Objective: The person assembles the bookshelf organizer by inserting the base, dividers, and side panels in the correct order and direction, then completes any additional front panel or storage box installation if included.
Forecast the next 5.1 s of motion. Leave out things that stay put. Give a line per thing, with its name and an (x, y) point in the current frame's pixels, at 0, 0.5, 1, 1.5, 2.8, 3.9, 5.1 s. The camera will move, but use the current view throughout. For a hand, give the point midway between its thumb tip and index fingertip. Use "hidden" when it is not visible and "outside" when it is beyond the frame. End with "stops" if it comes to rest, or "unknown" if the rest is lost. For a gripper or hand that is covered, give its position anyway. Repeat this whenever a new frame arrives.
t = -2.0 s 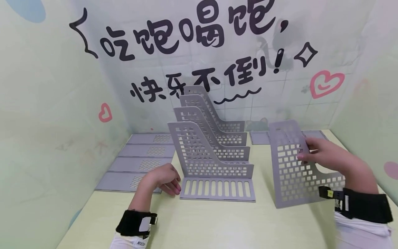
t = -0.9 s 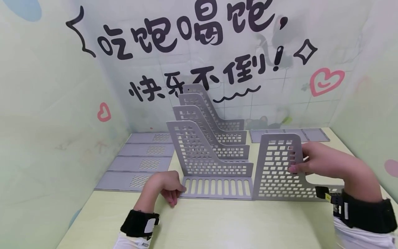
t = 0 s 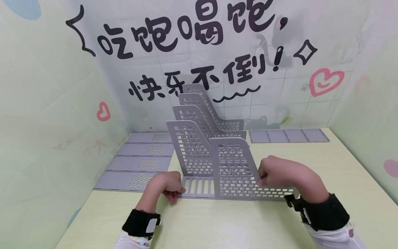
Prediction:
gray perforated side panel: (239, 176) (195, 178) (196, 177) (196, 178) (266, 196) (272, 197) (273, 196)
gray organizer base with dividers: (210, 146) (210, 146) (210, 146) (210, 147) (249, 151) (254, 151) (256, 151)
wide gray back panel: (139, 159) (139, 159) (139, 159) (139, 159) (139, 159) (147, 162) (168, 172)
right hand: (255, 187) (214, 188) (215, 189) (245, 169) (276, 134) (280, 138) (279, 137)

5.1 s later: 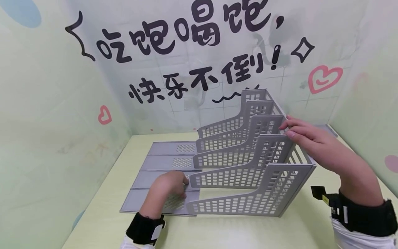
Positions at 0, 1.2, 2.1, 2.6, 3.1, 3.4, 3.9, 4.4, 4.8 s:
left hand: (181, 190) (183, 189) (182, 189) (183, 189) (182, 189) (182, 189) (183, 188) (183, 175) (193, 151)

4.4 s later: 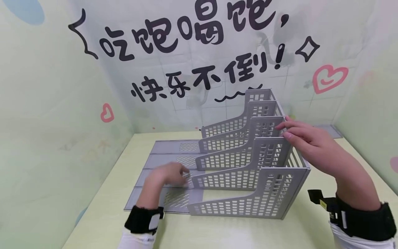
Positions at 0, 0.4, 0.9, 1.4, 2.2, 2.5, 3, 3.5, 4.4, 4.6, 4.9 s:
left hand: (184, 174) (195, 151) (196, 153) (196, 150) (192, 170) (191, 169) (191, 168) (192, 169) (190, 185) (188, 188) (187, 205)

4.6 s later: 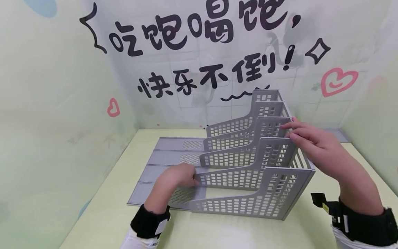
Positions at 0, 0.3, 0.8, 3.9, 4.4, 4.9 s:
gray perforated side panel: (271, 196) (271, 197) (273, 196) (267, 211) (266, 212) (226, 212)
gray organizer base with dividers: (259, 149) (259, 150) (259, 149) (245, 162) (245, 161) (214, 154)
wide gray back panel: (174, 166) (174, 166) (174, 166) (217, 188) (217, 187) (169, 175)
left hand: (191, 185) (191, 203) (189, 191) (180, 180) (186, 182) (155, 149)

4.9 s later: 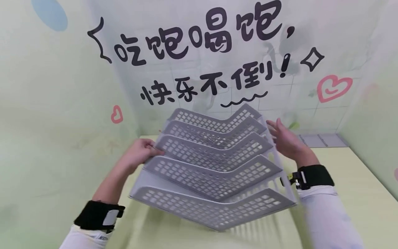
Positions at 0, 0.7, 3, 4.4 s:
gray perforated side panel: (227, 214) (199, 199) (203, 200) (203, 200)
wide gray back panel: (171, 178) (174, 155) (178, 158) (179, 159)
narrow gray front panel: (320, 140) (320, 140) hidden (275, 166)
left hand: (157, 154) (177, 120) (176, 138) (174, 152)

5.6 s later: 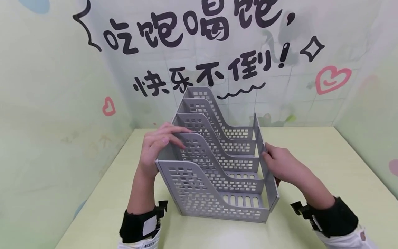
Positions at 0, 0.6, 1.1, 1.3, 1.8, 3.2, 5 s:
gray perforated side panel: (199, 195) (199, 195) (199, 195) (199, 195) (199, 195) (199, 195) (287, 143)
gray organizer base with dividers: (213, 152) (213, 152) (213, 152) (213, 152) (213, 152) (213, 152) (237, 155)
wide gray back panel: (174, 152) (174, 152) (173, 152) (174, 152) (174, 152) (174, 151) (233, 118)
narrow gray front panel: (264, 159) (265, 159) (265, 159) (264, 158) (263, 162) (263, 170) (245, 201)
right hand: (254, 151) (258, 145) (257, 145) (257, 145) (253, 149) (241, 130) (255, 183)

